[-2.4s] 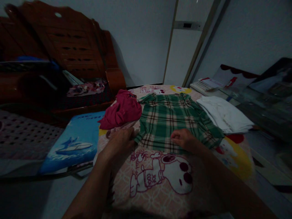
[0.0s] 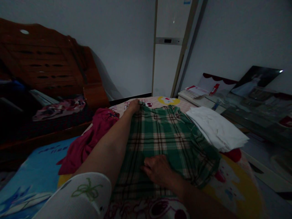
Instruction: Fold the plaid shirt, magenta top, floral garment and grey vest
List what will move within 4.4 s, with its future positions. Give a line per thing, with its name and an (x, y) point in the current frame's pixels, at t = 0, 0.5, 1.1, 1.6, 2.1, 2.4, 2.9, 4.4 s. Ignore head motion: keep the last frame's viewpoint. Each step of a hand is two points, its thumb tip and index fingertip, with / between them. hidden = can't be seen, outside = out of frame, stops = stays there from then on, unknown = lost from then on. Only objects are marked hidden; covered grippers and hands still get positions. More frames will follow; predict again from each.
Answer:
left hand: (139, 107)/(140, 104) (134, 112)/(130, 113) (142, 107)/(143, 106) (156, 109)/(156, 108) unknown
right hand: (143, 168)/(147, 170) (142, 168)/(148, 170) (142, 168)/(147, 168) (142, 167)/(146, 169) (142, 168)/(146, 168) (141, 168)/(146, 168) (141, 170)/(146, 167) (162, 191)/(162, 190)

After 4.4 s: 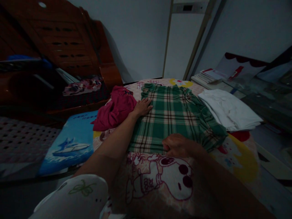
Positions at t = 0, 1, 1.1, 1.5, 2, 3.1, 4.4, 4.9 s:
green plaid shirt: (173, 118) (174, 119) (174, 119) (173, 118) (172, 119) (175, 119) (177, 118) (182, 118)
left hand: (152, 106)/(151, 100) (152, 106)/(151, 101) (152, 106)/(152, 101) (152, 106)/(152, 101) (145, 107)/(145, 100) (133, 132)/(132, 131) (150, 93)/(150, 89) (168, 89)/(170, 89)
right hand: (168, 152)/(168, 151) (168, 156)/(169, 159) (169, 156)/(169, 159) (154, 155)/(155, 156) (146, 152)/(142, 151) (146, 146)/(143, 144) (154, 137)/(149, 136) (174, 146)/(167, 146)

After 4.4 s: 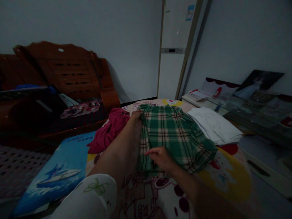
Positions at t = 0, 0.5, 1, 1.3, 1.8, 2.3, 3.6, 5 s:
green plaid shirt: (171, 135) (175, 135) (176, 135) (177, 135) (176, 136) (176, 137) (160, 137) (161, 136)
left hand: (146, 113)/(145, 109) (161, 109)/(163, 109) (164, 111)/(167, 108) (152, 115)/(152, 111) (155, 117)/(155, 113) (157, 115)/(159, 113) (144, 115)/(145, 112) (180, 139)/(181, 140)
right hand: (149, 156)/(144, 156) (169, 164)/(162, 165) unknown

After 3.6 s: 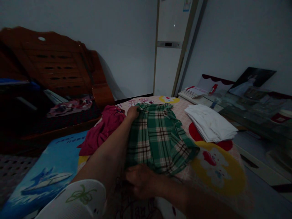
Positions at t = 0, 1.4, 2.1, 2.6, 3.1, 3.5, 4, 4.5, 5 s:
left hand: (139, 113)/(141, 110) (177, 138)/(179, 139) (184, 158)/(185, 160) (189, 169)/(191, 171) (193, 172)/(198, 174) (191, 164)/(197, 164) (186, 153)/(192, 156) (185, 156)/(193, 156) (193, 165)/(195, 167)
right hand: (124, 192)/(125, 187) (208, 131)/(205, 130) (206, 134)/(203, 134) (218, 143)/(216, 143) (211, 139)/(209, 140) (220, 142)/(223, 143) (210, 139)/(209, 140) (218, 148)/(219, 149) (206, 142)/(206, 144)

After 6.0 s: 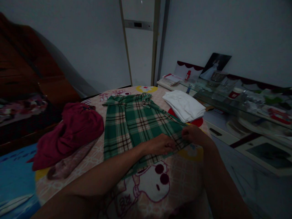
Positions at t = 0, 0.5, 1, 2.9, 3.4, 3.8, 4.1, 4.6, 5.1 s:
green plaid shirt: (140, 125) (140, 124) (141, 125) (144, 127) (145, 128) (144, 125) (143, 126) (146, 128) (147, 128)
left hand: (172, 150)/(174, 153) (172, 151)/(177, 151) (173, 151)/(177, 150) (172, 146)/(175, 136) (172, 145)/(175, 136) (170, 141)/(173, 137) (158, 133)/(160, 135) (102, 142)/(97, 151) (109, 160)/(101, 172)
right hand: (186, 137)/(184, 139) (192, 139)/(188, 139) (193, 138)/(190, 138) unknown

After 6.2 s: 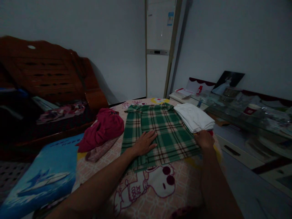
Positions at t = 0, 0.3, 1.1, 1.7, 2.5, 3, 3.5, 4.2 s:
green plaid shirt: (157, 133) (157, 132) (153, 132) (147, 135) (149, 131) stops
left hand: (156, 146)/(158, 135) (157, 145)/(158, 135) (156, 145)/(158, 135) (159, 130)/(161, 125) unknown
right hand: (195, 135)/(197, 136) (197, 135)/(197, 137) (179, 133)/(177, 133) (162, 147)/(160, 145) (162, 148)/(158, 144) (160, 152)/(158, 150) (178, 137)/(182, 143) (181, 144)/(185, 146)

